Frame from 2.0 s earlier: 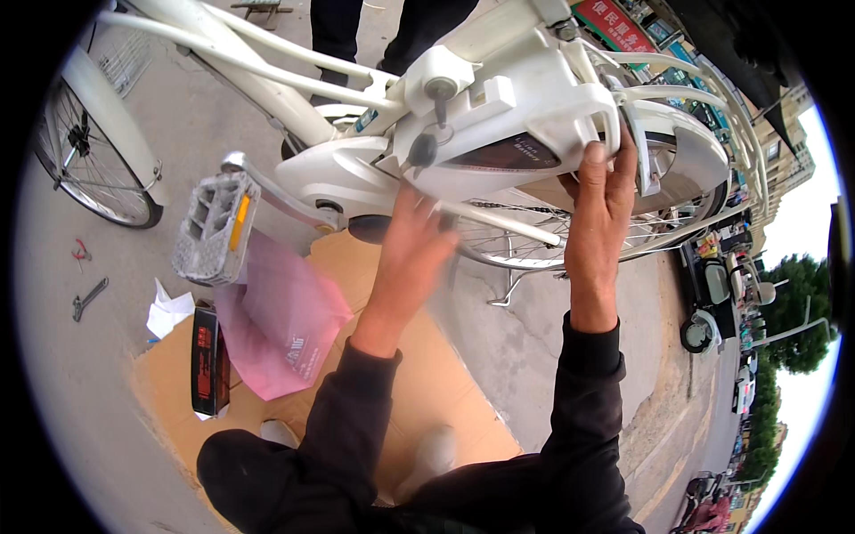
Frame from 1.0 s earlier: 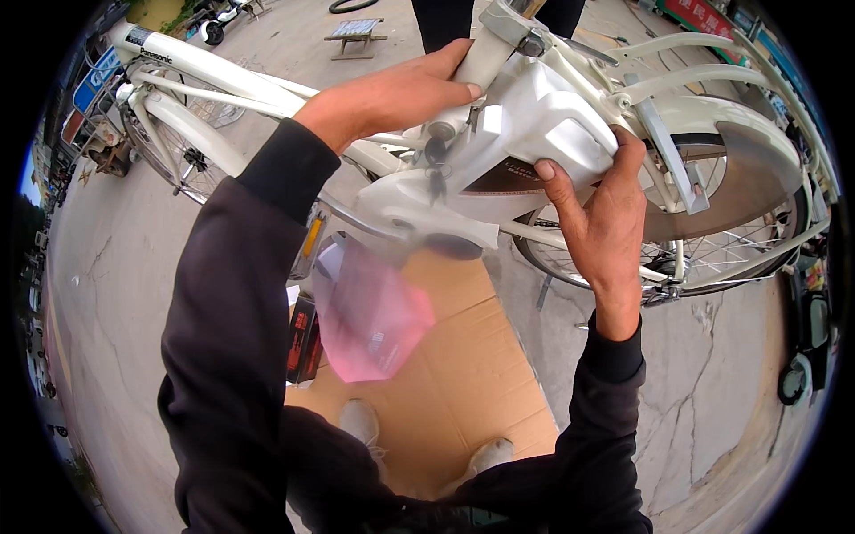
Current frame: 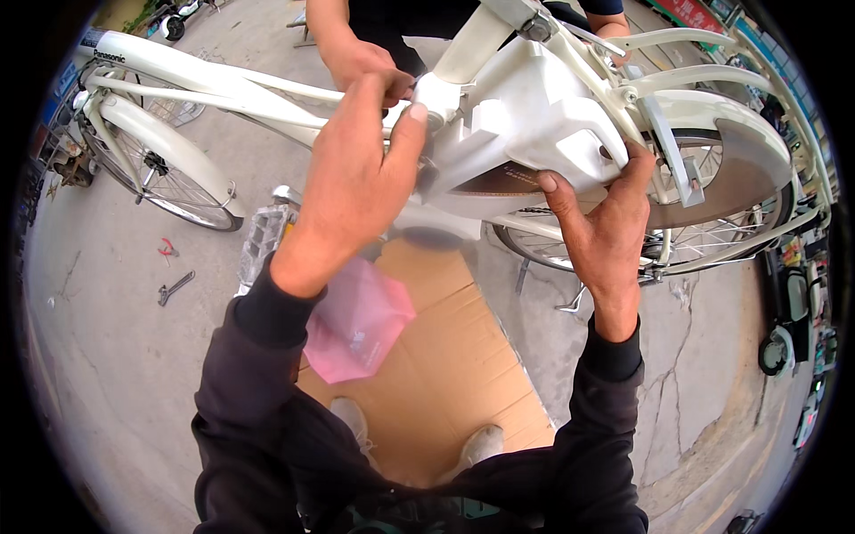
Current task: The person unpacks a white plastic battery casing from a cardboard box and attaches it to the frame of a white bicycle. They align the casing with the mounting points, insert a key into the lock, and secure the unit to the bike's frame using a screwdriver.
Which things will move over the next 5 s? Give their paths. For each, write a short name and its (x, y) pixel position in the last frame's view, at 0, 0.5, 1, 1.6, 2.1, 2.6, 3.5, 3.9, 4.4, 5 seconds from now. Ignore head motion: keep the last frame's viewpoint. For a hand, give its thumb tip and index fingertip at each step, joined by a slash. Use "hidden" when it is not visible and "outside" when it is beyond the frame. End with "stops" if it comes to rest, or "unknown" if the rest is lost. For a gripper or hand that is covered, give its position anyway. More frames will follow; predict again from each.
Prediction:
black-headed keys on a ring: (426, 167) (432, 168) (437, 168) (436, 168) (435, 167) (421, 145) (426, 157) stops
left hand: (427, 114)/(407, 87) (416, 149)/(402, 149) (423, 140)/(415, 175) (402, 156)/(401, 164) (426, 133)/(426, 171) (429, 136)/(419, 161) (444, 213)/(442, 201) (492, 60)/(473, 33) (433, 73)/(425, 52) (440, 157)/(424, 75)
right hand: (537, 176)/(612, 129) (535, 176)/(603, 130) (537, 178)/(600, 133) (541, 177)/(606, 132) (534, 174)/(604, 132) (544, 164)/(610, 116) (521, 159)/(590, 137) (535, 157)/(589, 135) (538, 172)/(602, 148) (555, 160)/(597, 137)

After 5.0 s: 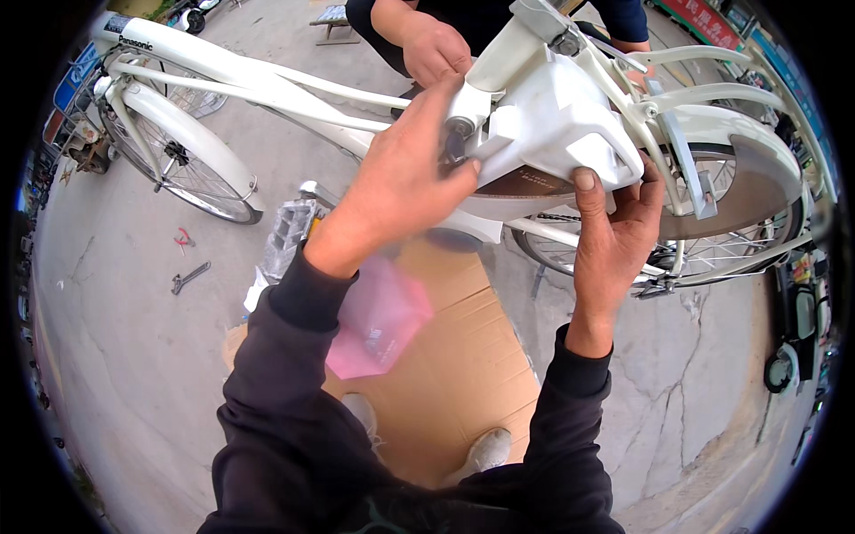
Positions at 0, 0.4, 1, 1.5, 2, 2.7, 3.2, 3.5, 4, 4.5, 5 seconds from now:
white plastic battery casing: (550, 136) (554, 136) (529, 145) (554, 160) (552, 159) (606, 235) (654, 274) (675, 315) (690, 334) (648, 309) (639, 275)
left hand: (470, 160)/(457, 79) (513, 194)/(469, 68) (488, 163)/(448, 77) (513, 205)/(495, 192) (502, 210)/(482, 191) (546, 308)/(506, 258) (622, 399)/(588, 335) (633, 424)/(641, 403) (620, 430)/(635, 416) (622, 428)/(629, 397) (609, 397)/(552, 332)
right hand: (580, 168)/(619, 147) (579, 182)/(619, 164) (587, 156)/(613, 128) (642, 159)/(663, 134) (672, 180)/(681, 149) (701, 355)/(732, 279) (724, 315)/(685, 279) (718, 337)/(684, 301) (709, 329)/(675, 292) (718, 324)/(683, 283) (723, 308)/(689, 268)

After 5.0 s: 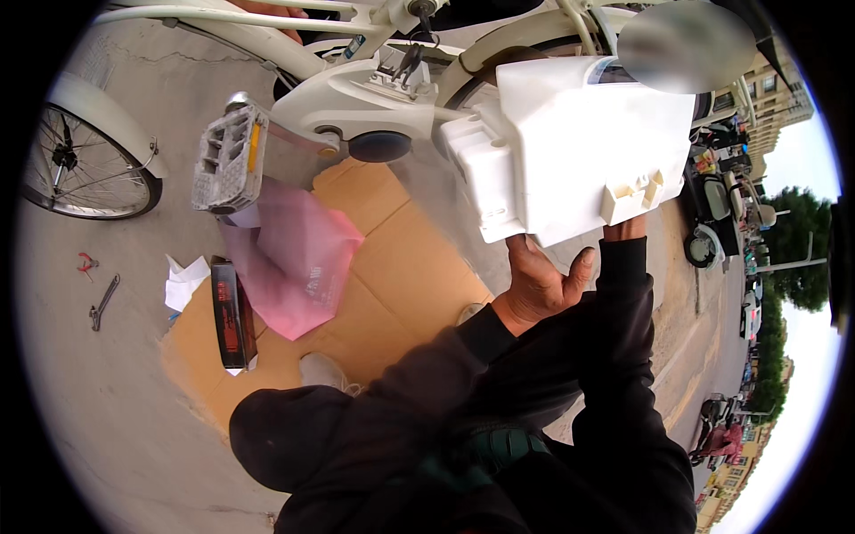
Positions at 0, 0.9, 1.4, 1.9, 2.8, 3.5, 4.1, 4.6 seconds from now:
white plastic battery casing: (577, 147) (653, 200) (629, 189) (588, 150) (505, 70) (503, 49) stops
left hand: (586, 254)/(521, 201) (616, 301)/(602, 239) (620, 296)/(598, 230) (571, 240)/(499, 194) (467, 124)/(425, 106) (469, 102)/(416, 90) (466, 97)/(414, 87) (459, 103)/(411, 85)
right hand: (655, 171)/(614, 144) (654, 260)/(624, 249) (654, 254)/(625, 240) (676, 178)/(641, 149) (651, 89)/(620, 69) (629, 24)/(605, 10) (623, 18)/(606, 4) (614, 35)/(608, 18)

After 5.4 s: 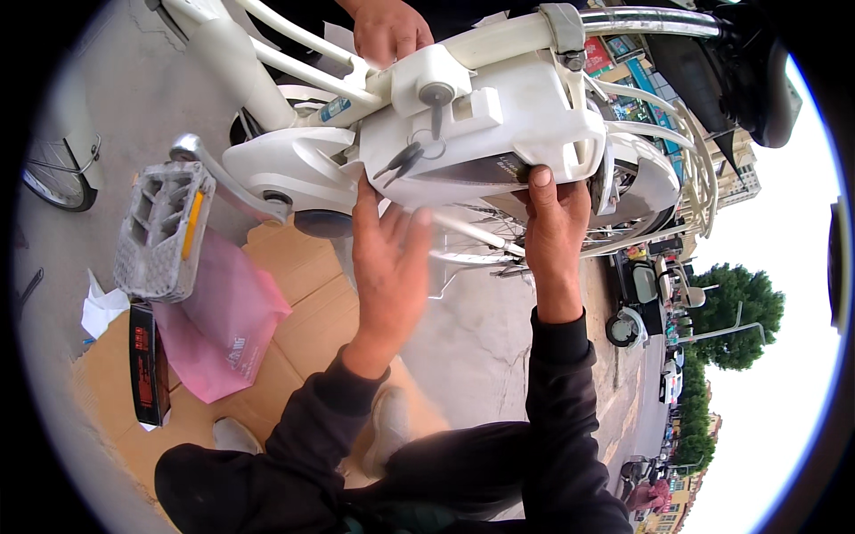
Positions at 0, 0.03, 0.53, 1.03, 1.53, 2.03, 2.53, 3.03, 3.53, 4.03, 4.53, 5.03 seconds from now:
left hand: (425, 213)/(371, 166) (424, 213)/(370, 167) (421, 206)/(374, 162) (415, 199)/(380, 159) (423, 208)/(379, 161) (414, 210)/(368, 167) (406, 205)/(363, 157) (422, 208)/(379, 155) (417, 203)/(376, 154) (415, 206)/(375, 152) (416, 212)/(374, 161) (415, 217)/(370, 161)
right hand: (535, 167)/(537, 148) (536, 166)/(537, 147) (525, 158)/(537, 135) (547, 165)/(559, 138) (549, 172)/(554, 146) (526, 170)/(541, 145) (524, 175)/(562, 139) (581, 155)/(575, 140) (569, 149)/(567, 131) (566, 147)/(563, 131) (560, 148)/(556, 137) (556, 158)/(553, 152)

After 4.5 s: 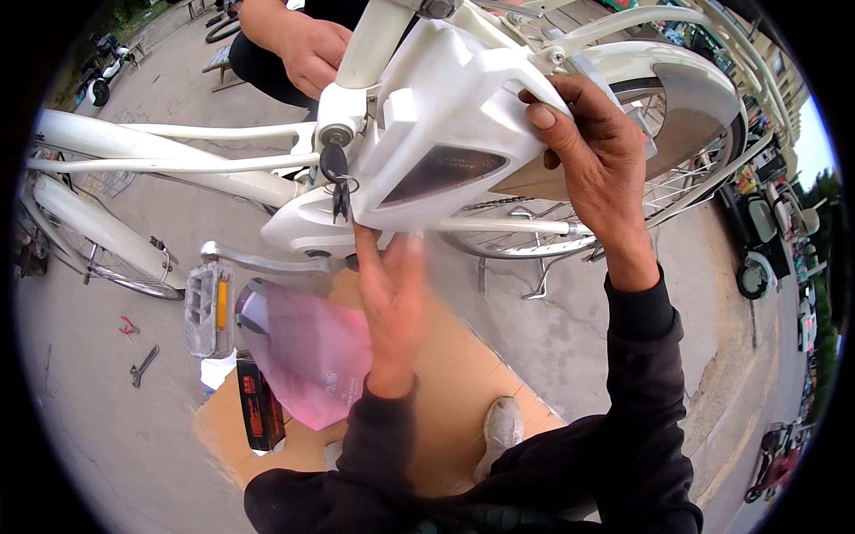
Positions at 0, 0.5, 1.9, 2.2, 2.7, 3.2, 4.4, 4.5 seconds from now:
white plastic battery casing: (448, 131) (450, 134) (448, 139) (439, 139) (437, 145) (441, 161) (423, 138) (423, 138)
left hand: (417, 238)/(374, 200) (420, 243)/(373, 201) (410, 245)/(374, 206) (395, 235)/(371, 201) (420, 216)/(374, 196) (419, 222)/(375, 201) (311, 105)/(319, 100) (280, 97)/(297, 94)
right hand: (524, 108)/(527, 95) (526, 122)/(533, 114) (515, 127)/(528, 111) (505, 162)/(525, 139) (548, 116)/(540, 98) (571, 146)/(571, 97) (498, 80)/(520, 96) (504, 77)/(524, 96)

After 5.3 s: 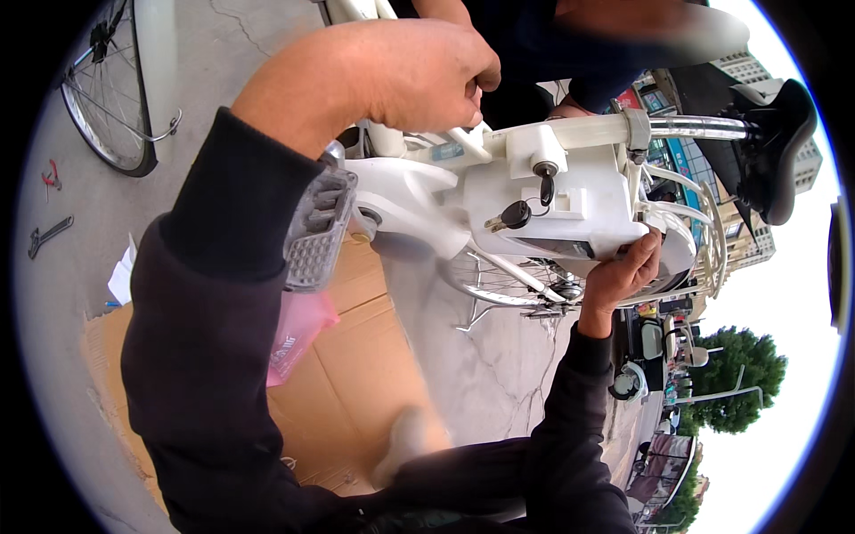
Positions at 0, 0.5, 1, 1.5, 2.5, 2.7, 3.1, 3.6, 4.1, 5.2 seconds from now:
white plastic battery casing: (558, 203) (574, 211) (594, 222) (592, 220) (583, 216) (577, 213) (573, 207) (551, 199) (555, 208) (558, 215)
black-headed keys on a ring: (532, 206) (532, 206) (530, 185) (523, 176) (513, 203) (515, 198) (523, 202) stops
left hand: (464, 108)/(475, 88) (519, 169)/(531, 134) (513, 177)/(491, 176) (514, 171)/(478, 179) (521, 174)/(488, 201) (530, 178)/(489, 204) (508, 218)/(481, 209) (488, 241)/(454, 224) (515, 240)/(484, 223) (511, 239)/(486, 227)
right hand: (657, 235)/(628, 241) (635, 232)/(616, 225) (614, 218)/(610, 222) (605, 213)/(608, 224) (602, 211)/(607, 224) (602, 213)/(608, 225) (605, 205)/(613, 218) (637, 204)/(620, 210) (678, 227)/(653, 229) (667, 233)/(642, 233)

